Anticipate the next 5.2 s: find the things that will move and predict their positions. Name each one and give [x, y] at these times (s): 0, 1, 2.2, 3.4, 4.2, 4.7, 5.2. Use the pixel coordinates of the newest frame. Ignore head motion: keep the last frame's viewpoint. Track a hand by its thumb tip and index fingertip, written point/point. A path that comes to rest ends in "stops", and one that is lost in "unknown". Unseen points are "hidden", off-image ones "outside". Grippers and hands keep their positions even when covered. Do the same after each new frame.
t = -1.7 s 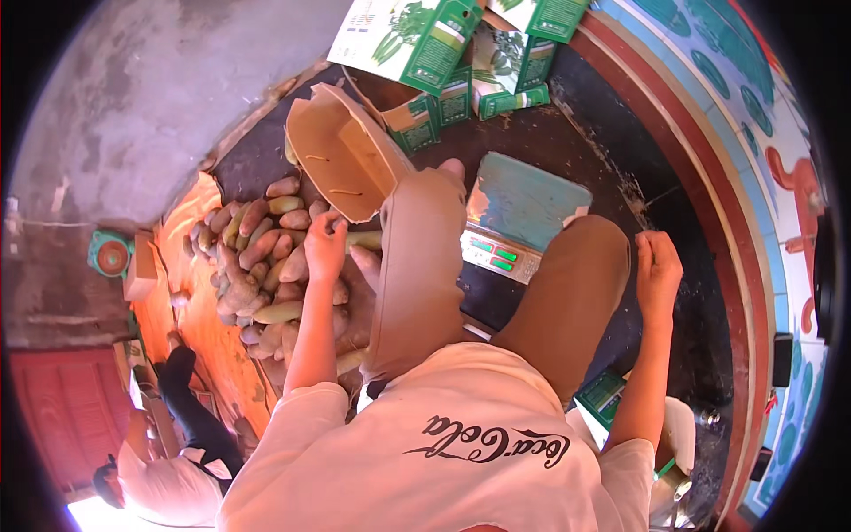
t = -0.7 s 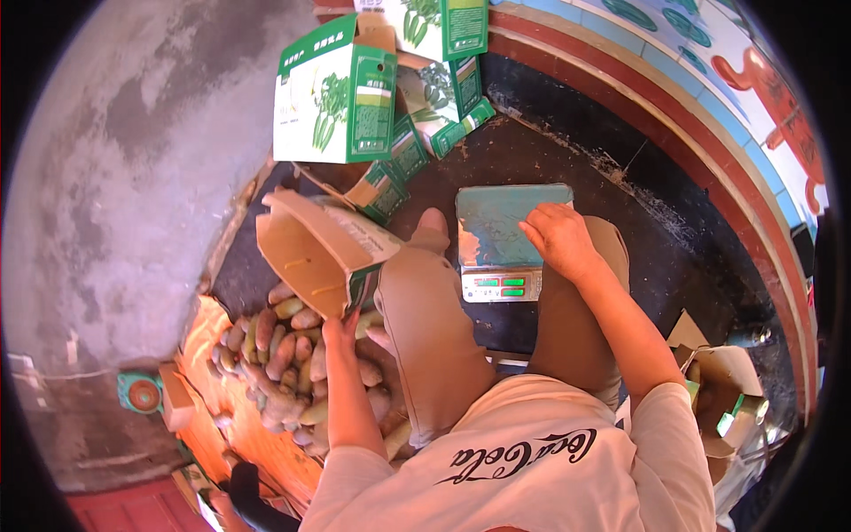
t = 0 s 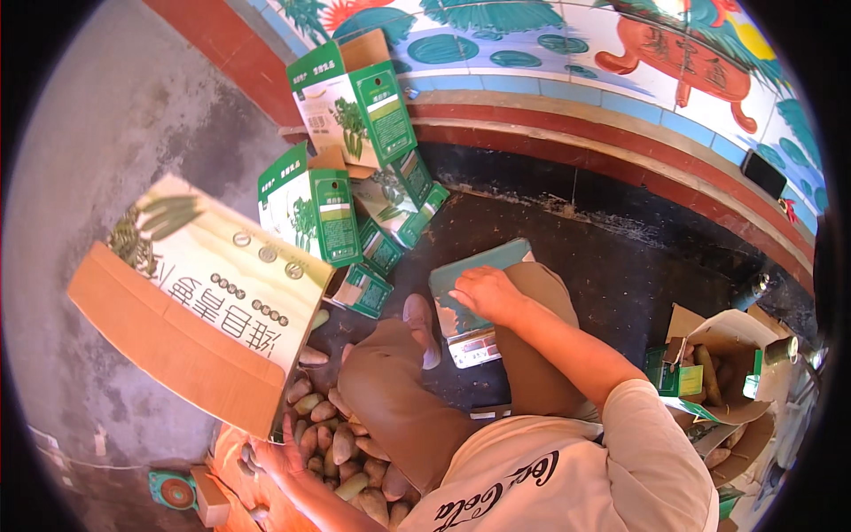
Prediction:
open cardboard box with rope handles: [206, 299] [475, 276] [481, 274] [454, 274] [472, 276] [474, 278] [488, 273]
tapered reddish radish: [392, 417] [392, 417] [392, 417] [392, 417] [392, 417] [409, 422] [411, 380]
left hand: [256, 424]/[254, 408] [397, 298]/[398, 288] [413, 254]/[408, 243] [479, 228]/[474, 220] [404, 407]/[385, 402] [430, 439]/[414, 425] [412, 426]/[405, 431]
right hand: [458, 298]/[467, 293] [548, 227]/[557, 210] [526, 294]/[527, 287] [511, 304]/[494, 292] [513, 326]/[496, 309] [511, 330]/[497, 313] [510, 324]/[505, 312]

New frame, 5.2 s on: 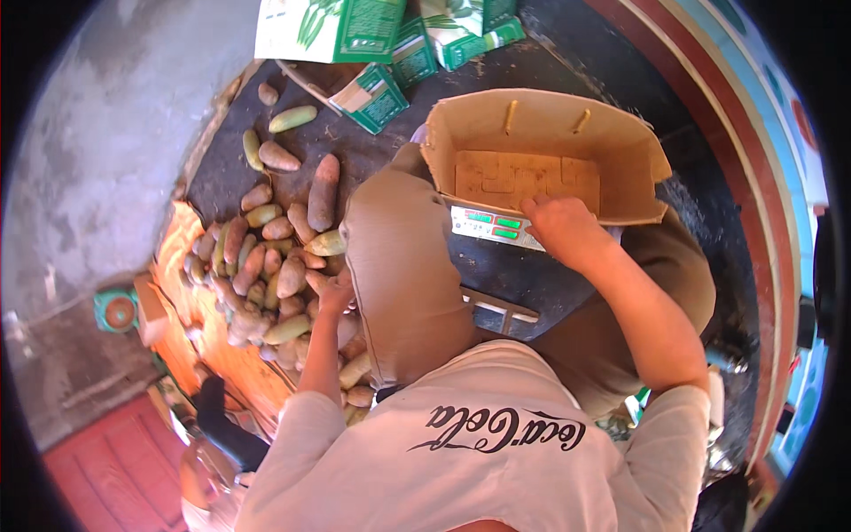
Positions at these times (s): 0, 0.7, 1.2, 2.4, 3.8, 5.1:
open cardboard box with rope handles: [543, 160] [544, 159] [538, 151] [539, 153] [529, 159] [534, 132]
tapered reddish radish: [389, 251] [470, 123] [522, 180] hidden [490, 192] [490, 192]
left hand: [361, 281]/[351, 283] [429, 160]/[403, 111] [499, 185]/[484, 168] [522, 160]/[522, 151] [390, 355]/[384, 345] [394, 367]/[389, 355]
right hand: [536, 232]/[537, 214] [508, 221]/[505, 217] [500, 222]/[494, 213] [511, 225]/[507, 219] [519, 225]/[513, 212] [540, 216]/[528, 198]

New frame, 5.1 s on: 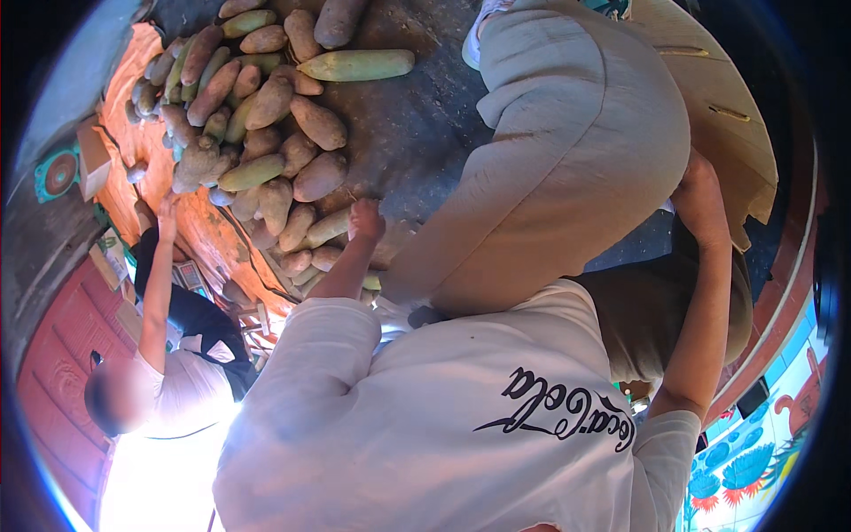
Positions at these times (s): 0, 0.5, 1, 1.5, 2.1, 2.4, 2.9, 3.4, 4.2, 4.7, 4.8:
open cardboard box with rope handles: [711, 100] [721, 115] [725, 122] [730, 128] [728, 131] [726, 135] [704, 147] [680, 121] [697, 146] [685, 133] [690, 141]
slender green radish: [330, 226] [332, 230] [338, 227] [339, 228] [332, 217] [326, 216] [338, 202] [306, 8] [687, 118] [671, 101] [671, 101]
left hand: [382, 222]/[379, 205] [380, 220]/[380, 212] [388, 238]/[392, 234] [383, 245]/[384, 241] [375, 200]/[377, 190] [369, 190]/[369, 185] [342, 178]/[337, 174] [270, 44]/[262, 60] [765, 137]/[763, 134] [341, 33]/[334, 30] [325, 90]/[316, 89]
right hand: [665, 170]/[662, 142] [670, 176]/[666, 146] [673, 176]/[668, 144] [671, 174]/[666, 142] [664, 165]/[665, 142] [659, 159]/[660, 139] [650, 154]/[650, 133] [631, 148]/[635, 136] [636, 146]/[640, 131] stops

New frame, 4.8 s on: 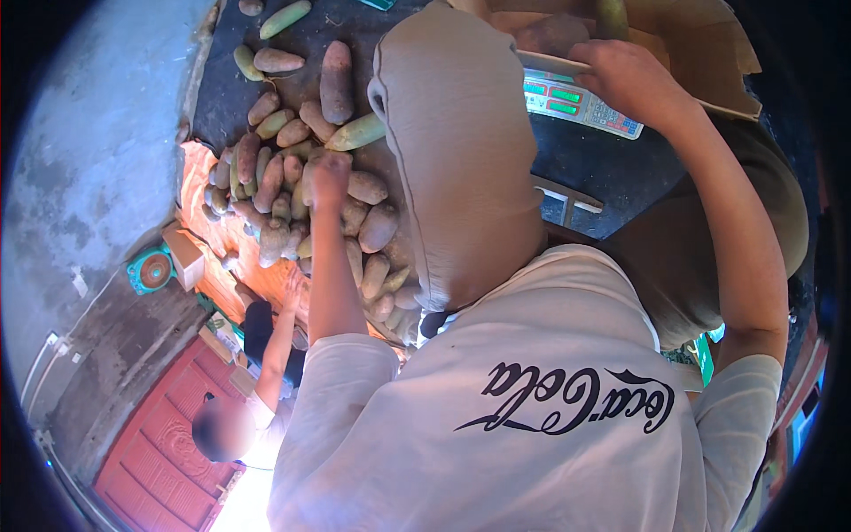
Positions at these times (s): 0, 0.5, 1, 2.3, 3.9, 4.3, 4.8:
open cardboard box with rope handles: [625, 40] [634, 32] [636, 32] [641, 33] [606, 27] [605, 24] [619, 28]
plump dark red radish: [378, 226] [380, 224] [388, 243] [391, 237] [356, 219] [276, 164] outside
left hand: [343, 162]/[338, 163] [397, 236]/[371, 215] [415, 258]/[395, 241] [405, 235]/[385, 216] [376, 208]/[359, 211] [270, 192]/[256, 185] outside
right hand: [586, 78]/[582, 62] [595, 78]/[577, 55] [598, 76]/[583, 54] [597, 77]/[582, 56] [577, 82]/[579, 67] [572, 89]/[575, 82] [575, 88]/[571, 86]

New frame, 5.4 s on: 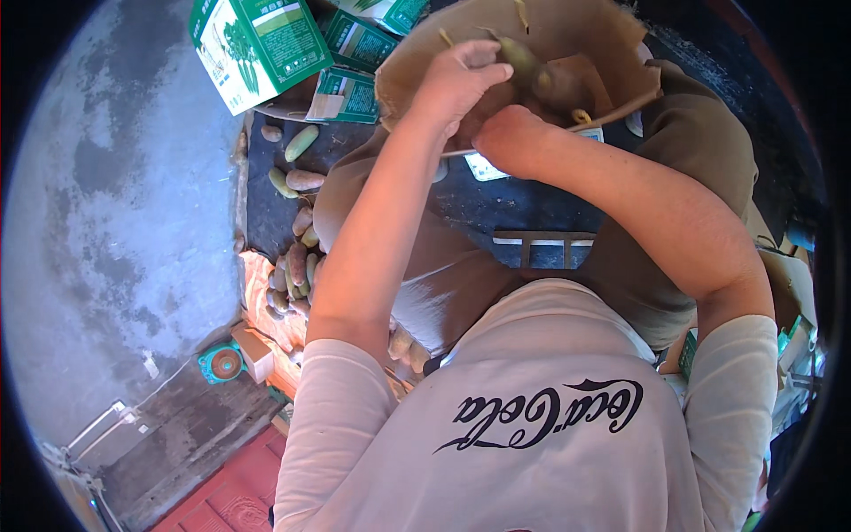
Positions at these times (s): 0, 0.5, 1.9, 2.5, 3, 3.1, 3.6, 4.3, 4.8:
open cardboard box with rope handles: [521, 73] [511, 70] [506, 76] [501, 77] [507, 65] [510, 65] [508, 68] [509, 74] [495, 72]
medium green radish: hidden hidden [366, 333] [372, 297] [274, 195] [287, 146] hidden hidden [483, 126]
left hand: [514, 74]/[498, 56] [303, 186]/[299, 175] [389, 318]/[384, 306] [386, 287]/[364, 282] [251, 223]/[236, 222] [250, 178]/[232, 173] [312, 140]/[312, 129] [426, 303]/[421, 305] [413, 221]/[403, 206]
right hand: [500, 153]/[499, 148] [502, 135]/[491, 125] [513, 128]/[501, 116] [505, 133]/[499, 123] [500, 146]/[500, 135] [501, 144]/[501, 134] [511, 138]/[498, 129] [511, 138]/[511, 127] [515, 145]/[505, 132]

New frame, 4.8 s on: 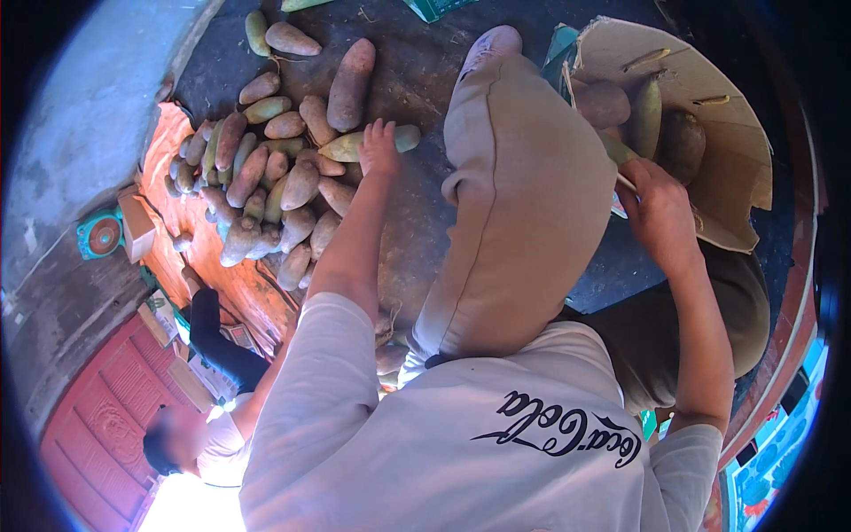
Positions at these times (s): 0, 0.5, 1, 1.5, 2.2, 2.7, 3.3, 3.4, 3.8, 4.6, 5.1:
long green radish: [370, 144] [380, 143] outside [636, 123] stops
long purple-red radish: [351, 85] [351, 85] [351, 85] [351, 85] [351, 85] [363, 74] [393, 77] [397, 77] [410, 99] [323, 92] [785, 179]
left hand: [395, 147]/[392, 124] [397, 149]/[393, 128] outside outside [342, 118]/[340, 130] [376, 113]/[341, 102] [412, 122]/[362, 105] [412, 123]/[364, 105] [422, 133]/[391, 135] [267, 175]/[277, 130] [673, 82]/[603, 16]
right hand: [627, 191]/[630, 175] [620, 200]/[624, 184] [609, 182]/[615, 172] [607, 183]/[614, 174] [623, 197]/[626, 180] [621, 207]/[623, 183] [618, 209]/[619, 181] [620, 208]/[620, 182] [616, 202]/[620, 187] [589, 170]/[595, 160] [592, 171]/[590, 155]

